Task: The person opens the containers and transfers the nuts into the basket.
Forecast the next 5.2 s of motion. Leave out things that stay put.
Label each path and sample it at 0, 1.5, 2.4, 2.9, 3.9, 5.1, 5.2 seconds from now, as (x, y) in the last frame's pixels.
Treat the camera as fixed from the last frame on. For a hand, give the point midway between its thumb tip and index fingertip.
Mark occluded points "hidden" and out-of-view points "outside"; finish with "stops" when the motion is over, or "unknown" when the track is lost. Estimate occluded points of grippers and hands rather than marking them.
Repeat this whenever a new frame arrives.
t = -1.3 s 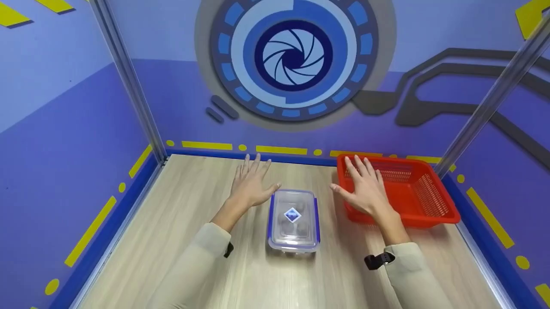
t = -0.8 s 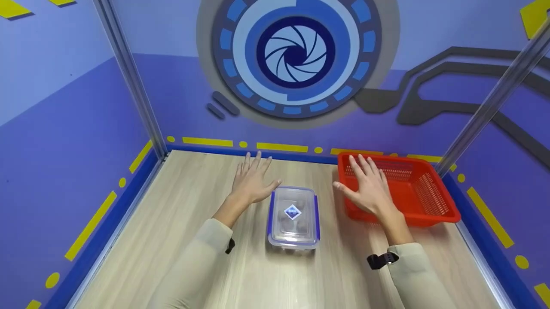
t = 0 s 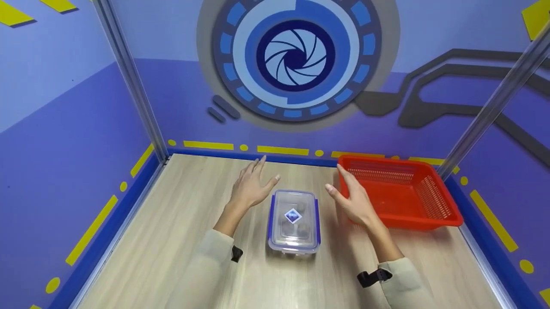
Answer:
left hand: (275, 169) (278, 203) stops
right hand: (335, 178) (319, 209) (313, 212) (314, 211) (322, 216) (312, 219) (312, 219)

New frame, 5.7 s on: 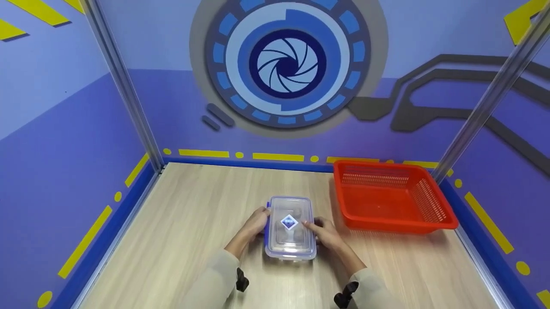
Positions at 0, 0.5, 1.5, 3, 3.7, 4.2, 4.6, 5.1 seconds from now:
clear plastic lid with blue rim: (290, 226) (290, 226) (290, 226) (290, 224) (284, 216) (266, 206) (255, 201) (245, 193)
left hand: (274, 214) (270, 214) (272, 212) (272, 218) (265, 209) (248, 196) (235, 187) (221, 181)
right hand: (309, 224) (309, 224) (311, 221) (315, 226) (308, 220) (291, 209) (280, 208) (272, 201)

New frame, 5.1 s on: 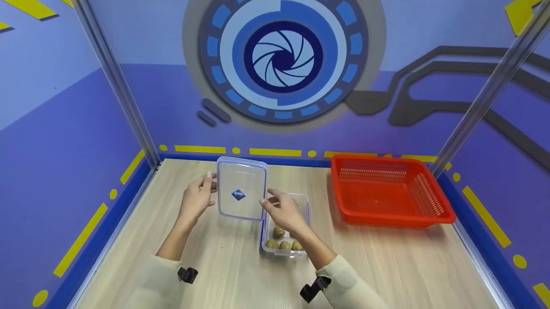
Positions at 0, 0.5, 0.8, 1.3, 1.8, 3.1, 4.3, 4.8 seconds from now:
clear plastic lid with blue rim: (242, 189) (233, 190) (230, 199) (222, 209) (216, 215) (216, 226) stops
left hand: (217, 178) (208, 183) (207, 193) (204, 207) (198, 214) (199, 226) (204, 211) (239, 199)
right hand: (268, 197) (269, 195) (262, 202) (252, 211) (245, 221) (242, 233) (235, 233) (254, 216)

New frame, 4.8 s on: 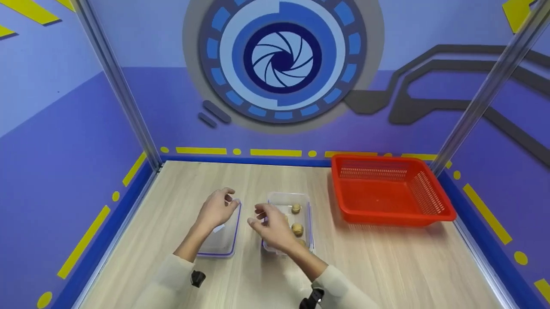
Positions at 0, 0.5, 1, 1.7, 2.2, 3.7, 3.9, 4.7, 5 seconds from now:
left hand: (240, 199) (262, 199) (269, 203) stops
right hand: (255, 216) (286, 205) (286, 212) (284, 215) (284, 219) stops

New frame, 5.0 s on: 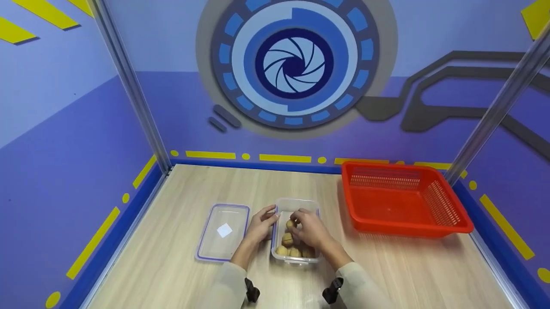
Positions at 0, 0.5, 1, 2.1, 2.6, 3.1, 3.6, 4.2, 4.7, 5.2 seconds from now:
light brown walnut: (290, 225) (293, 222) (315, 209) (373, 197) (371, 198) (371, 199) (359, 214) stops
right hand: (293, 227) (295, 224) (317, 212) (375, 199) (374, 201) (373, 202) (374, 202) (353, 198) (313, 214) (288, 227)

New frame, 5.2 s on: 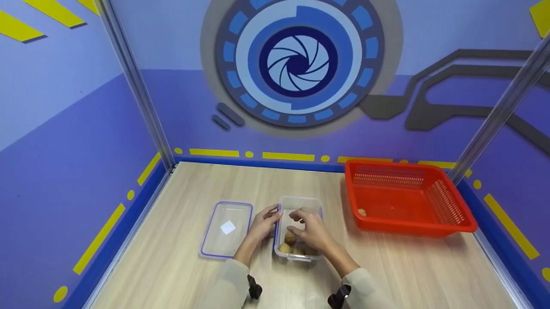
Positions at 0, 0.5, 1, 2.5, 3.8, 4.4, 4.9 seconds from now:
brown walnut: (290, 238) (290, 238) (290, 236) (290, 232) (341, 195) (361, 193) (361, 196)
right hand: (291, 225) (290, 231) (289, 235) (290, 234) (343, 197) (363, 195) (363, 197)

